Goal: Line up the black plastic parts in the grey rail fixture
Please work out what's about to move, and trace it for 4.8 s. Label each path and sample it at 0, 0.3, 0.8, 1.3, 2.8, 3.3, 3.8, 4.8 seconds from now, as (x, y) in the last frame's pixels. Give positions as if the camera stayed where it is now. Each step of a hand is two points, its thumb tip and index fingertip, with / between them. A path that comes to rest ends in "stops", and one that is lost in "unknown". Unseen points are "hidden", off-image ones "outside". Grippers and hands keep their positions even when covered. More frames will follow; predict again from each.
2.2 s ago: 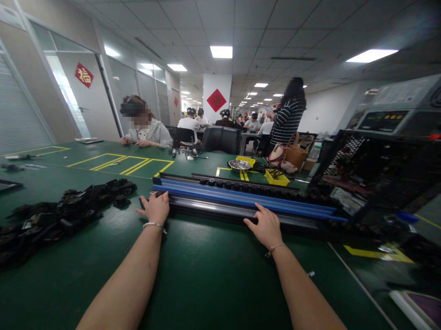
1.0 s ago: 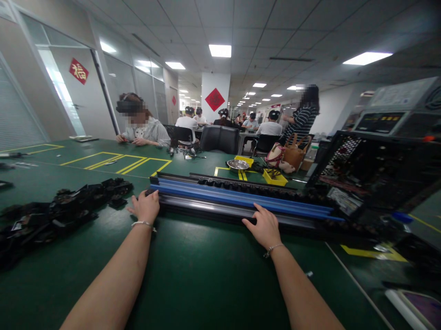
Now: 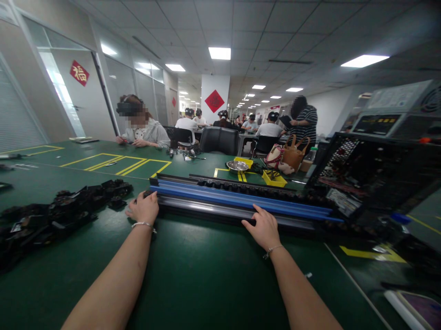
small black plastic part: (147, 193) (147, 193) (146, 193) (144, 193) (140, 193) (130, 193) (119, 192) (114, 199)

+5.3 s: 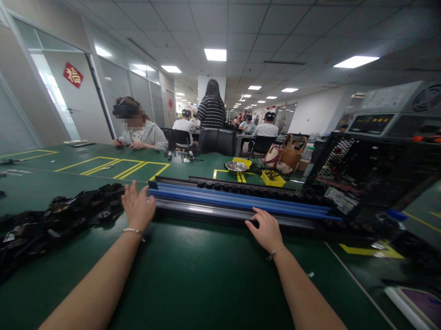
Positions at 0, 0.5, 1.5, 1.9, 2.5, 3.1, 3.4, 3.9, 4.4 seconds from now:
small black plastic part: (256, 223) (289, 216) (312, 224) (312, 222) (310, 223) (308, 222) (306, 221) (302, 221) (298, 219)
left hand: (152, 196)/(148, 187) (186, 209)/(187, 201) (186, 209)/(187, 202) (186, 210)/(186, 205) (187, 211)/(183, 212) (187, 211)/(183, 213) (187, 211)/(183, 212) (194, 215)/(195, 201) (199, 221)/(202, 207)
right hand: (247, 221)/(252, 224) (284, 216)/(285, 211) (307, 224)/(312, 219) (307, 223)/(313, 216) (308, 224)/(309, 217) (309, 223)/(304, 218) (307, 222)/(302, 218) (303, 222)/(298, 217) (299, 221)/(295, 215)

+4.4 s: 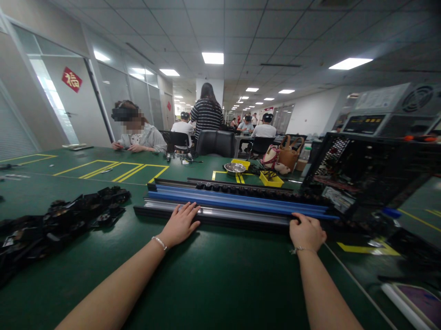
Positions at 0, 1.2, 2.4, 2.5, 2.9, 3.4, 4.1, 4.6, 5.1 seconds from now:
small black plastic part: (296, 219) (288, 219) (271, 218) (270, 218) (268, 217) (264, 217) (260, 217) (256, 216) (256, 216)
right hand: (297, 220)/(293, 214) (289, 221)/(285, 214) (272, 218)/(268, 211) (271, 218)/(267, 211) (270, 218)/(266, 211) (266, 217)/(262, 211) (263, 217)/(258, 210) (259, 216)/(255, 210) (259, 216)/(254, 211)

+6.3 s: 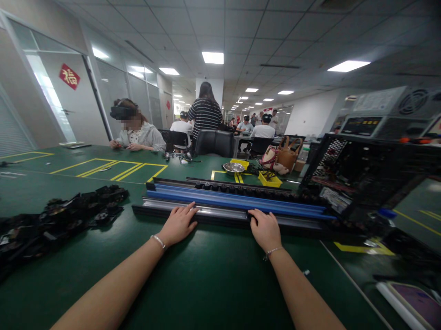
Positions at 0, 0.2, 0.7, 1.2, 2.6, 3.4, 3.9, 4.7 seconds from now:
small black plastic part: (251, 216) (250, 216) (248, 217) (245, 216) (239, 214) (236, 214) stops
left hand: (195, 222)/(199, 210) (195, 222)/(199, 211) (195, 222)/(199, 209) (195, 222)/(200, 209) (195, 222)/(200, 210) (195, 222)/(200, 209) (202, 228)/(210, 212) (231, 220)/(228, 210)
right hand: (254, 218)/(248, 212) (253, 218)/(247, 212) (249, 220)/(245, 211) (246, 222)/(241, 212) (245, 223)/(242, 214) (242, 225)/(239, 213) stops

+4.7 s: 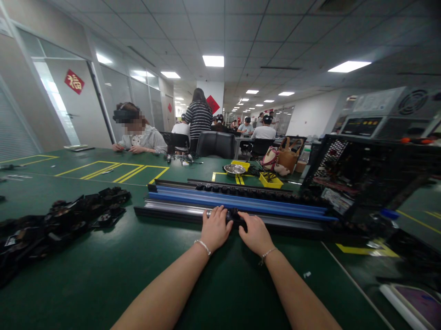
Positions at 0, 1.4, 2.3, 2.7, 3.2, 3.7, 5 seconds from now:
small black plastic part: (233, 215) (234, 217) (230, 214) (230, 213) (227, 213) (226, 213) (220, 211)
left hand: (232, 221)/(229, 211) (235, 230)/(238, 209) (231, 231)/(236, 213) (230, 232)/(236, 215) (228, 230)/(233, 214) (227, 226)/(232, 214) (224, 221)/(226, 214)
right hand: (242, 226)/(238, 214) (241, 231)/(235, 216) (242, 233)/(232, 219) (247, 226)/(243, 213) (246, 228)/(243, 221) (246, 228)/(244, 222) (246, 227)/(245, 224)

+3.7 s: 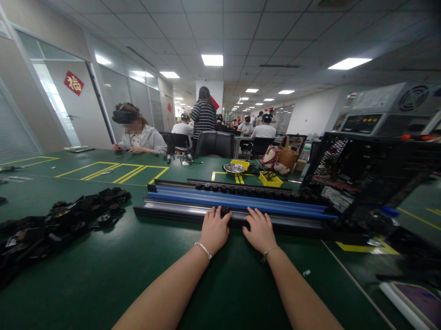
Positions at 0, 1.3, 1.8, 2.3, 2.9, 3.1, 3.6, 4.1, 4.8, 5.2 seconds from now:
small black plastic part: (225, 212) (219, 211) (216, 210) (213, 209) (208, 208) (206, 207) (203, 207) (202, 208) (198, 208) (194, 207)
left hand: (226, 226)/(231, 213) (223, 220)/(225, 213) (220, 218)/(222, 215) (218, 215)/(217, 218) (214, 213)/(210, 217) (213, 213)/(210, 217) (215, 223)/(209, 211) (213, 223)/(209, 208) (209, 222)/(205, 207) (206, 220)/(201, 206)

